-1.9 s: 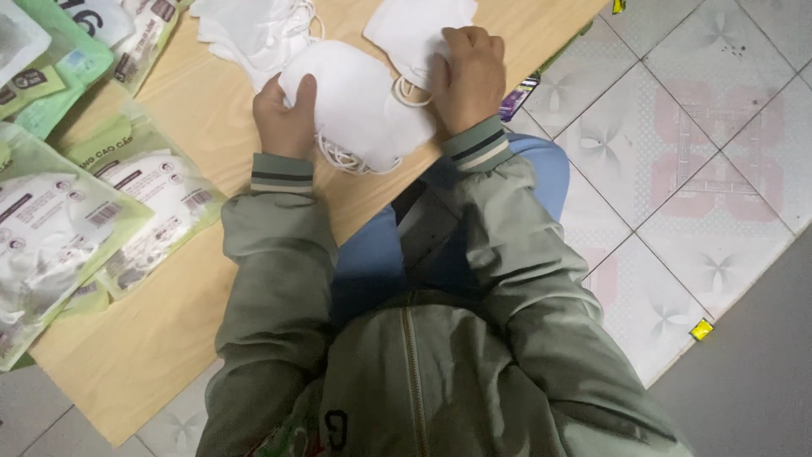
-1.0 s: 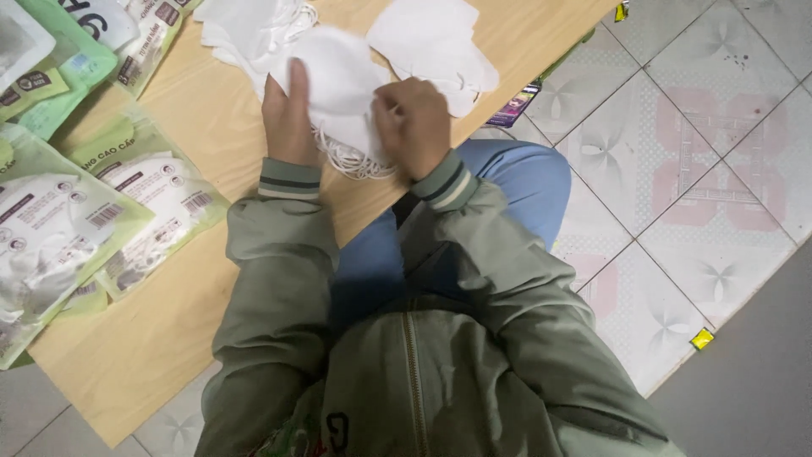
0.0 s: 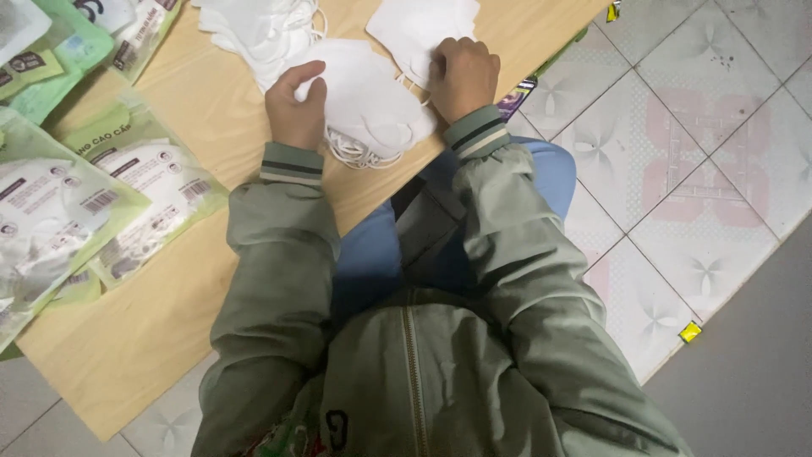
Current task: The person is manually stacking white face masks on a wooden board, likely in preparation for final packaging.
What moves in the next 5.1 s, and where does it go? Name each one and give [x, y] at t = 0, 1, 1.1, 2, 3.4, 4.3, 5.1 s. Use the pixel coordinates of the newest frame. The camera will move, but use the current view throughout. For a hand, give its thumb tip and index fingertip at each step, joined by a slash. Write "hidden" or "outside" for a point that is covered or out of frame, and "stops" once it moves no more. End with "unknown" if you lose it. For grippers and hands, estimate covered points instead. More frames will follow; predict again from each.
white face mask: [419, 28] [422, 34] [426, 34] [414, 42] [347, 82] hidden hidden
white face mask: hidden hidden hidden hidden [428, 24] [349, 73] [354, 81]
left hand: [318, 86]/[322, 69] [316, 88]/[316, 58] [318, 90]/[321, 69] [321, 93]/[323, 73] [316, 81]/[312, 68] [281, 72]/[311, 81] [322, 96]/[324, 74]
right hand: [439, 63]/[439, 62] [439, 77]/[451, 40] [441, 83]/[449, 58] [435, 76]/[434, 67] [428, 75]/[442, 49] [366, 112]/[364, 98] [459, 79]/[459, 66]

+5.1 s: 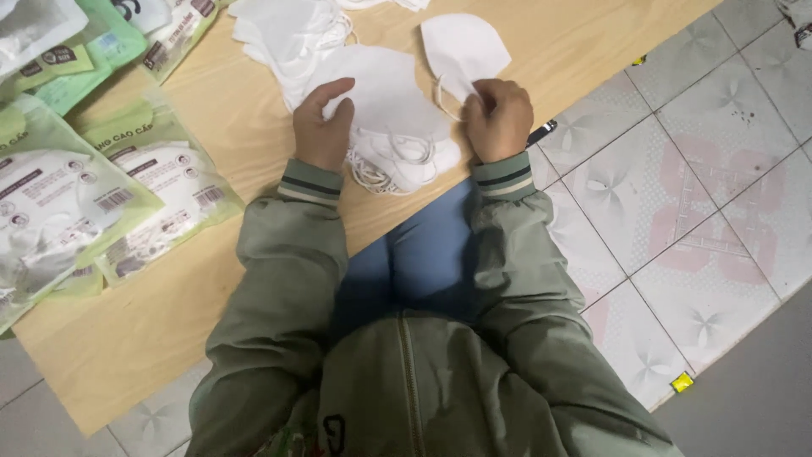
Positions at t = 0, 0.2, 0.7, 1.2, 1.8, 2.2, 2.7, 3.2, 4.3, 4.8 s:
white face mask: [463, 51] [447, 45] [330, 71] [326, 76] [353, 97] [357, 94] hidden hidden hidden hidden
stack of white face masks: [387, 127] [387, 127] [392, 104] [432, 53] [468, 64] stops
white face mask: hidden hidden hidden hidden [432, 41] [437, 34] [375, 85] [363, 103] hidden hidden
white face mask: hidden hidden hidden hidden hidden hidden hidden [410, 48] [393, 86] [371, 104]
left hand: [346, 107]/[350, 87] [342, 85]/[346, 78] [316, 74]/[320, 89] [297, 75]/[295, 59] [336, 97]/[324, 75] [325, 81]/[326, 69] [326, 95]/[311, 64] [322, 99]/[328, 73] [333, 79]/[333, 77] [337, 97]/[337, 78]
right hand: [475, 101]/[476, 89] [474, 92]/[477, 80] [349, 159]/[392, 85] [415, 96]/[429, 51] [462, 69]/[461, 66] [470, 72]/[472, 64] [396, 124]/[395, 114] [407, 87]/[433, 40] [411, 130]/[399, 119] [453, 92]/[461, 78]

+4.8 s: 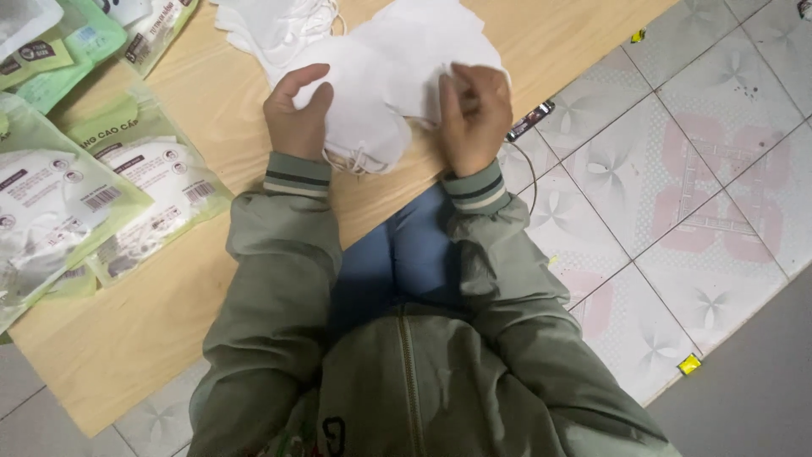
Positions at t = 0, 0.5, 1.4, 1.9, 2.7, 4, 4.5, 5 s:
stack of white face masks: [450, 51] [443, 61] [437, 40] stops
white face mask: [421, 53] [429, 45] [442, 32] [436, 27] [350, 88] [370, 119] hidden hidden
white face mask: hidden hidden hidden hidden [440, 30] [442, 25] [365, 87] [367, 108]
left hand: [325, 91]/[325, 71] [330, 94]/[332, 73] [328, 91]/[332, 76] [331, 92]/[337, 78] [316, 79]/[316, 68] [335, 97]/[343, 84] [292, 58]/[340, 88] [334, 96]/[314, 45]
right hand: [445, 83]/[453, 68] [458, 67]/[466, 60] [442, 75]/[442, 46] [453, 57]/[466, 38] [389, 128]/[390, 112] [445, 73]/[450, 56] [402, 130]/[400, 104] [455, 76]/[458, 57]

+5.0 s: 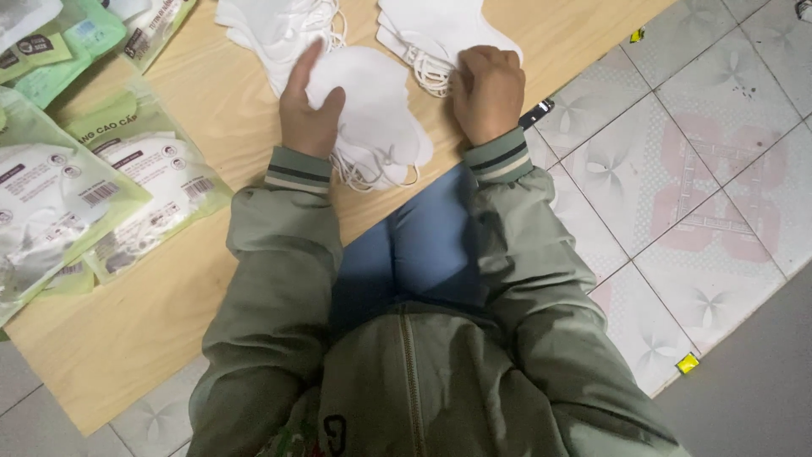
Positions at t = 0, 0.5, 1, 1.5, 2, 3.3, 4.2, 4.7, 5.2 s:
white face mask: [441, 25] [380, 61] [375, 110] [375, 110] hidden hidden hidden hidden hidden
white face mask: hidden [446, 28] [446, 28] [454, 21] [366, 100] [378, 114] hidden hidden hidden
white face mask: hidden hidden hidden hidden [448, 32] [426, 32] [374, 99] stops
left hand: [337, 95]/[318, 44] [296, 58]/[349, 77] [341, 95]/[296, 36] [338, 93]/[345, 84] [340, 96]/[334, 76] [342, 84]/[342, 76] [340, 89]/[337, 78] stops
right hand: [458, 77]/[461, 57] [422, 126]/[416, 99] [461, 71]/[469, 42] [468, 63]/[468, 53] [423, 110]/[417, 100] [450, 93]/[447, 81] [461, 69]/[461, 65] [459, 67]/[456, 62] [455, 65]/[452, 61]

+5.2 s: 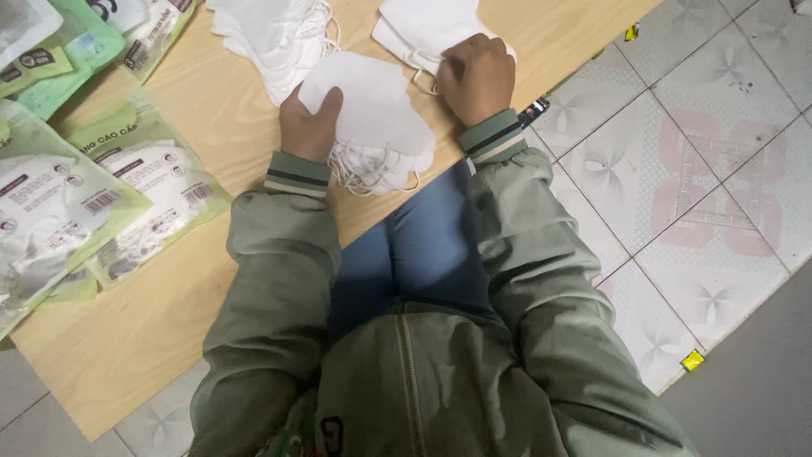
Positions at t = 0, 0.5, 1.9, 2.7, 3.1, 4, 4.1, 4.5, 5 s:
white face mask: [431, 23] [416, 34] [363, 88] hidden hidden hidden hidden hidden hidden
white face mask: hidden hidden [445, 32] [371, 106] [371, 104] hidden hidden hidden hidden
white face mask: hidden hidden hidden [446, 34] [428, 32] [358, 90] [352, 91] [374, 108] [374, 108]
left hand: [334, 94]/[329, 80] [314, 65]/[315, 65] [334, 88]/[329, 70] [336, 90]/[328, 74] [336, 81]/[326, 78] [332, 84]/[330, 77] [332, 94]/[322, 75] [337, 104]/[324, 68] [333, 77]/[339, 79]
right hand: [449, 62]/[446, 58] [422, 85]/[431, 71] [396, 138]/[397, 125] [405, 100]/[400, 83] [464, 66]/[461, 53] [392, 123]/[387, 112] [394, 116]/[393, 107] [452, 78]/[452, 69] [440, 88]/[441, 69]

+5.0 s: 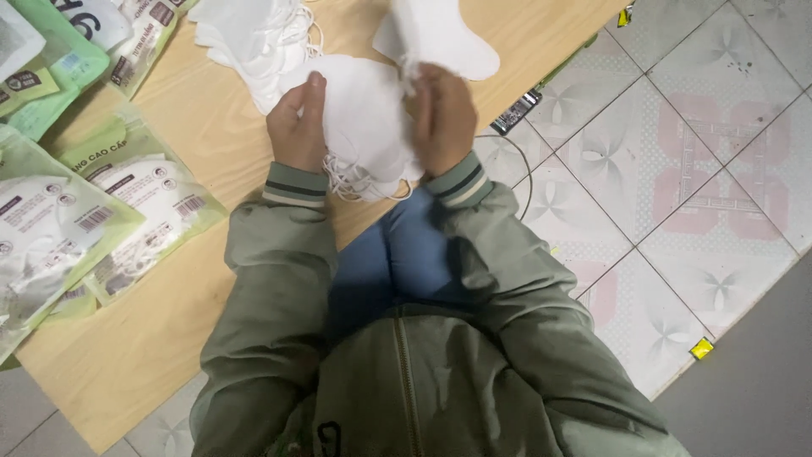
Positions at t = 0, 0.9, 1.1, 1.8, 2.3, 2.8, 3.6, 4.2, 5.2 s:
stack of white face masks: hidden hidden hidden [366, 131] [366, 131] [366, 131] [367, 106] [424, 45] [442, 53]
white face mask: [416, 36] [362, 113] [362, 113] hidden hidden hidden hidden hidden hidden
white face mask: [454, 41] [426, 35] [425, 32] [349, 103] [361, 109] hidden hidden hidden hidden
white face mask: hidden hidden hidden [436, 30] [439, 22] [341, 92] [226, 63] [333, 101] [317, 70]
white face mask: hidden hidden hidden hidden hidden hidden hidden [428, 25] [361, 99]
left hand: [316, 82]/[323, 84] [322, 106]/[269, 52] [319, 105]/[321, 86] [318, 101]/[300, 75] [313, 105]/[315, 80] [310, 89]/[313, 80] [199, 97]/[182, 76] [312, 106]/[291, 76] [312, 86]/[318, 82]
right hand: [422, 88]/[422, 70] [447, 73]/[448, 56] [447, 69]/[446, 59] [406, 93]/[406, 79] [458, 67]/[459, 62] [362, 150]/[361, 139] [357, 173]/[340, 140] [453, 58]/[462, 29] [359, 138]/[360, 130]

